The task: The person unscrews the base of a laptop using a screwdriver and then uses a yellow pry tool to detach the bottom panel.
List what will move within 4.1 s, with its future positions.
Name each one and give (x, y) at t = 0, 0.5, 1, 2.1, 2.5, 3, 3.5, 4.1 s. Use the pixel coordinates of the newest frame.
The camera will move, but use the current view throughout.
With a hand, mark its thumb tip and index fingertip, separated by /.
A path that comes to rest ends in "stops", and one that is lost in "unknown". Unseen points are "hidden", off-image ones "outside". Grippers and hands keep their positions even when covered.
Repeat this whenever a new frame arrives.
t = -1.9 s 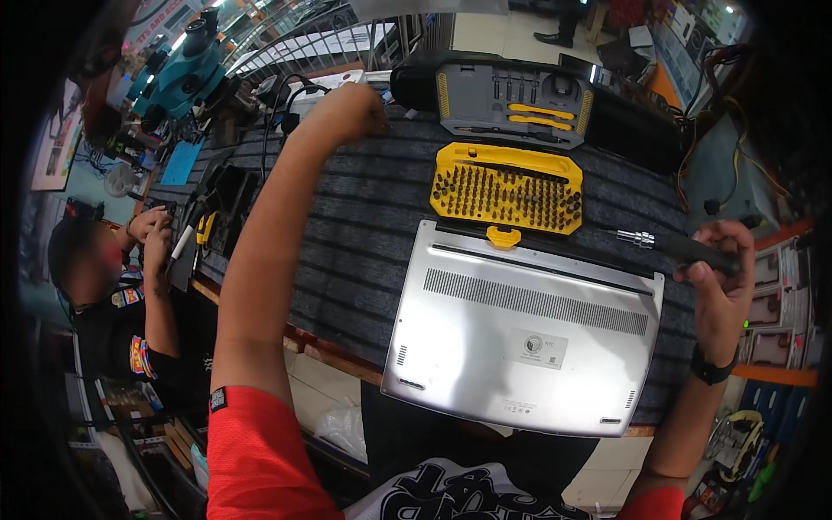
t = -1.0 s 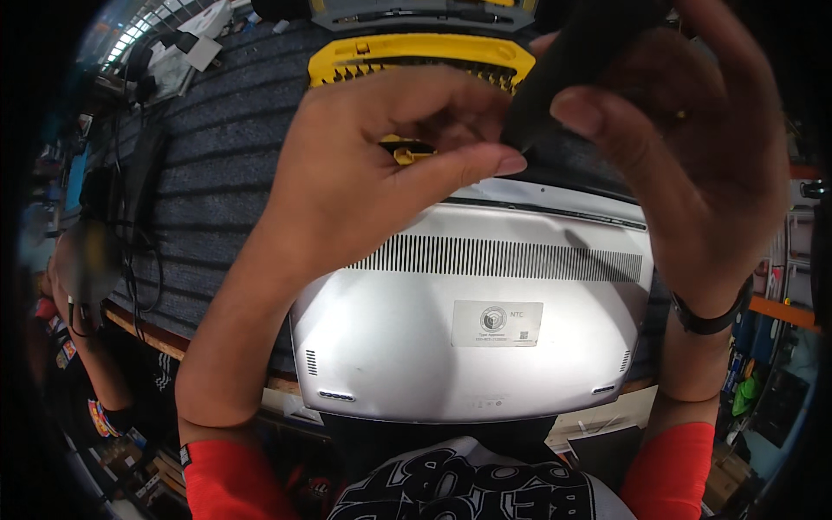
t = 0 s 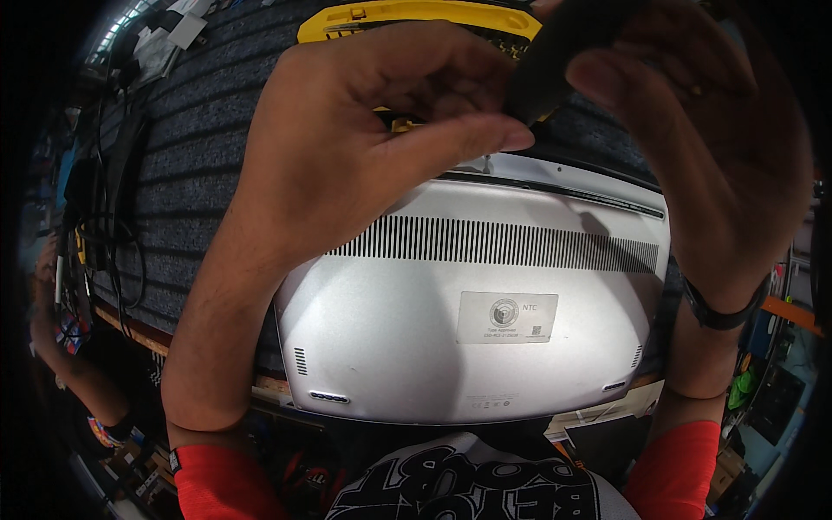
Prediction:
black-handled screwdriver: (553, 62) (556, 68) (566, 71) (574, 59) (573, 57) (554, 28) (555, 70) (572, 71)
yellow and gray screwdriver bit case: (419, 29) (419, 29) (419, 29) (419, 29) (419, 29) (419, 29) (419, 29) (429, 55)

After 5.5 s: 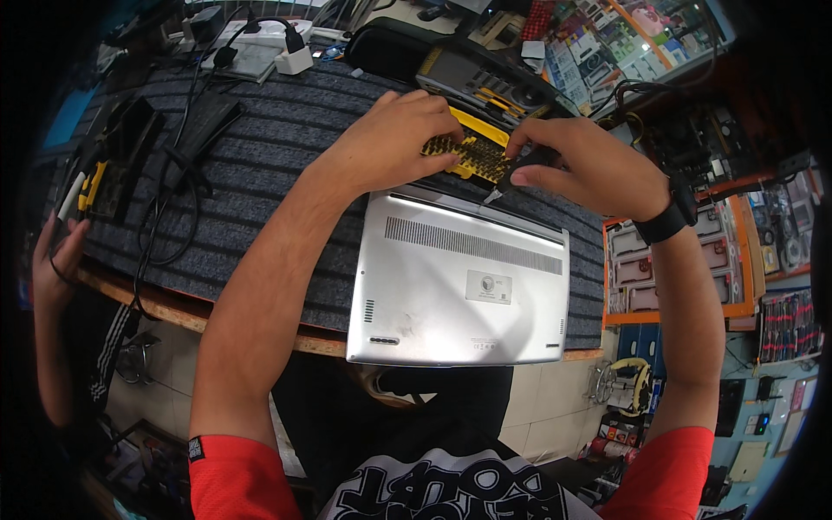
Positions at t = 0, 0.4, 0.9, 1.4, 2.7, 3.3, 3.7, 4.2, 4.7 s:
black-handled screwdriver: (523, 164) (541, 159) (570, 143) (592, 198) (592, 204) (600, 204) (520, 141) (409, 120) (401, 123)
left hand: (452, 159)/(449, 138) (464, 193)/(462, 175) (426, 145)/(427, 136) (313, 85)/(309, 79) (283, 42)/(248, 42) (293, 63)/(247, 48) (448, 160)/(455, 130) (395, 164)/(393, 142) (386, 163)/(393, 139)
right hand: (531, 180)/(519, 158) (559, 170)/(541, 146) (587, 164)/(582, 133) (597, 209)/(601, 191) (600, 218)/(608, 195) (626, 215)/(620, 185) (525, 135)/(557, 80) (416, 106)/(435, 36) (397, 105)/(419, 32)

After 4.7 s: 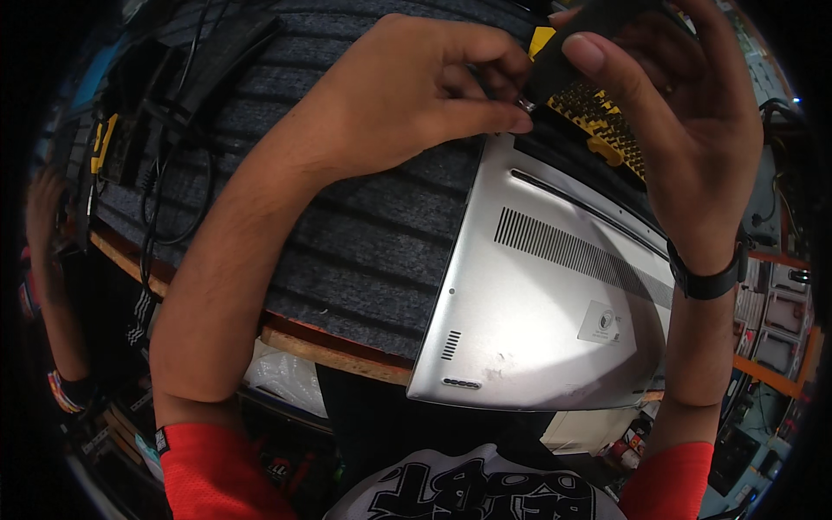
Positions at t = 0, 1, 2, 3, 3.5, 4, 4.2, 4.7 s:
black-handled screwdriver: (559, 62) (561, 66) (560, 63) (574, 76) (569, 67) (567, 67) (569, 69) (627, 36)
left hand: (509, 119)/(520, 83) (534, 108)/(544, 71) (549, 104)/(553, 68) (466, 104)/(500, 96) (498, 122)/(510, 122) (497, 122)/(512, 122) (496, 120)/(512, 122) (509, 68)/(515, 80)
right hand: (556, 27)/outside (573, 43)/outside (578, 37)/outside (579, 51)/(570, 21) (573, 56)/(541, 22) (577, 63)/(555, 28) (586, 77)/(564, 36) (652, 36)/(634, 10)

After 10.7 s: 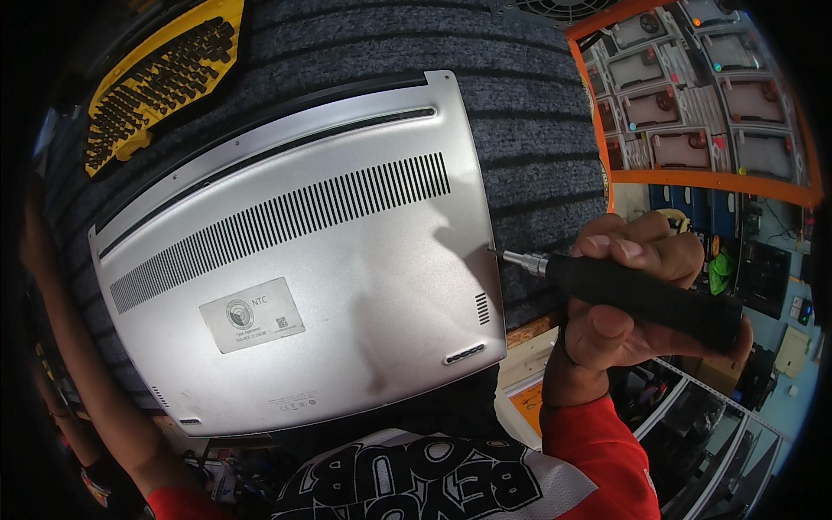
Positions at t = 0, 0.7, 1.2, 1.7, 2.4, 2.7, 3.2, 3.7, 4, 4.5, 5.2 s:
black-handled screwdriver: (624, 289) (626, 288) (612, 246) (609, 274) (616, 232) (613, 240) (679, 229) (502, 302) (344, 242) (276, 202) (599, 143)
right hand: (586, 361)/(643, 249) (631, 348)/(724, 252) (624, 240)/(731, 196) (656, 270)/(646, 230) (640, 247)/(626, 202) (624, 255)/(620, 171) (680, 261)/(688, 194) (567, 354)/(648, 223) (425, 293)/(421, 181) (334, 247)/(317, 129) (627, 167)/(635, 130)

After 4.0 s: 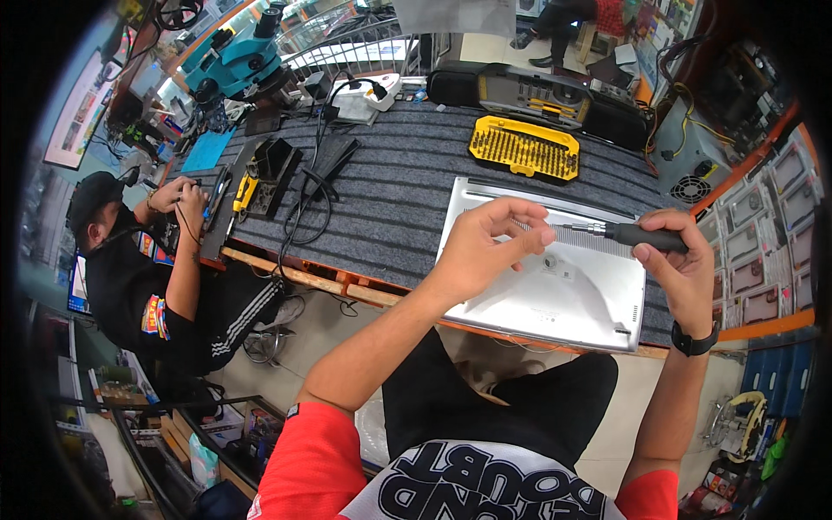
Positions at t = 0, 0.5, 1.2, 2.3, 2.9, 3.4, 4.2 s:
black-handled screwdriver: (627, 234) (610, 222) (695, 272) (592, 230) (577, 303) (576, 314) (440, 204)
left hand: (544, 230)/(542, 225) (532, 218)/(534, 212) (418, 125)/(415, 120) (403, 101)/(403, 110) (406, 97)/(412, 109) (408, 97)/(413, 110) (414, 93)/(415, 99)
right hand: (638, 252)/(645, 225) (619, 239)/(627, 211) (705, 282)/(715, 267) (599, 237)/(653, 173) (577, 315)/(563, 261) (576, 325)/(565, 273) (435, 202)/(442, 128)

